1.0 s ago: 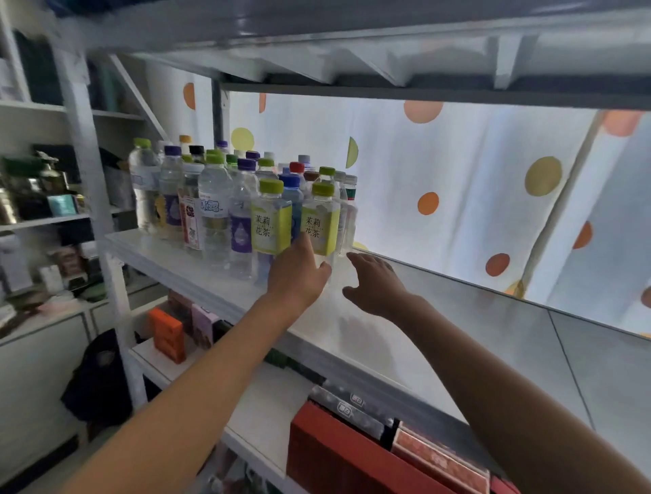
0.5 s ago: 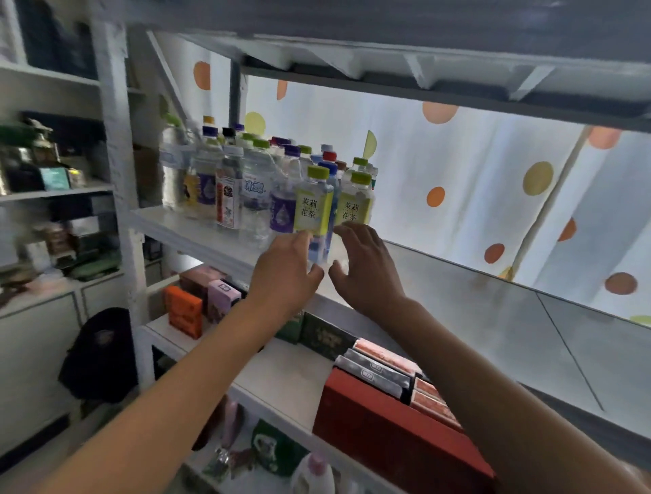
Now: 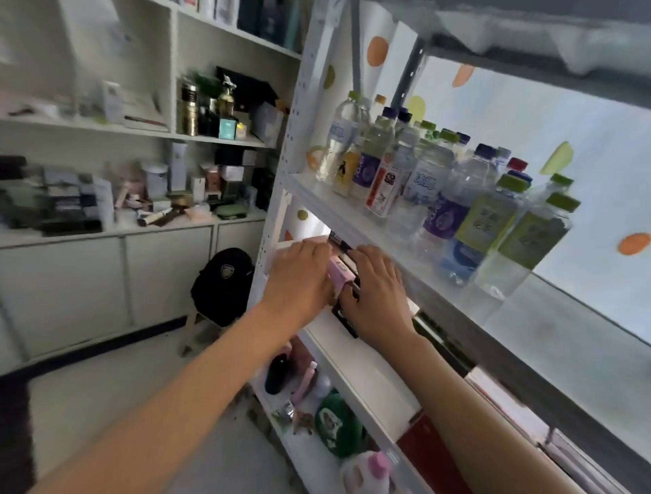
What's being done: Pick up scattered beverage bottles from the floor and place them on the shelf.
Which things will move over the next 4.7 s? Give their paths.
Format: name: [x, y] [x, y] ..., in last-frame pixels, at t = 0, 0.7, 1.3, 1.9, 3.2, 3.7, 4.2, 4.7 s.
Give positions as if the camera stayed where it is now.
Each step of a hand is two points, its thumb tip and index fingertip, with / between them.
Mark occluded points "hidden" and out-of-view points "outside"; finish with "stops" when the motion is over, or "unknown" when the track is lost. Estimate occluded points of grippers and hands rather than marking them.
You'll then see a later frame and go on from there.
small bottle with black cap and black label: hidden [215, 406] [215, 406] [215, 406] [210, 423] [203, 400] [185, 381] [177, 354]
left hand: [330, 273]/[328, 249] [223, 298]/[213, 282] [173, 279]/[170, 269] [170, 342]/[174, 334] [185, 415]/[185, 401] [180, 392]/[182, 389] [162, 396]/[157, 371] [133, 378]/[132, 349]
right hand: [342, 280]/[347, 252] [242, 311]/[240, 284] [193, 295]/[192, 279] [192, 349]/[193, 340] [211, 421]/[214, 409] [197, 404]/[203, 396] [176, 386]/[185, 376] [164, 360]/[184, 344]

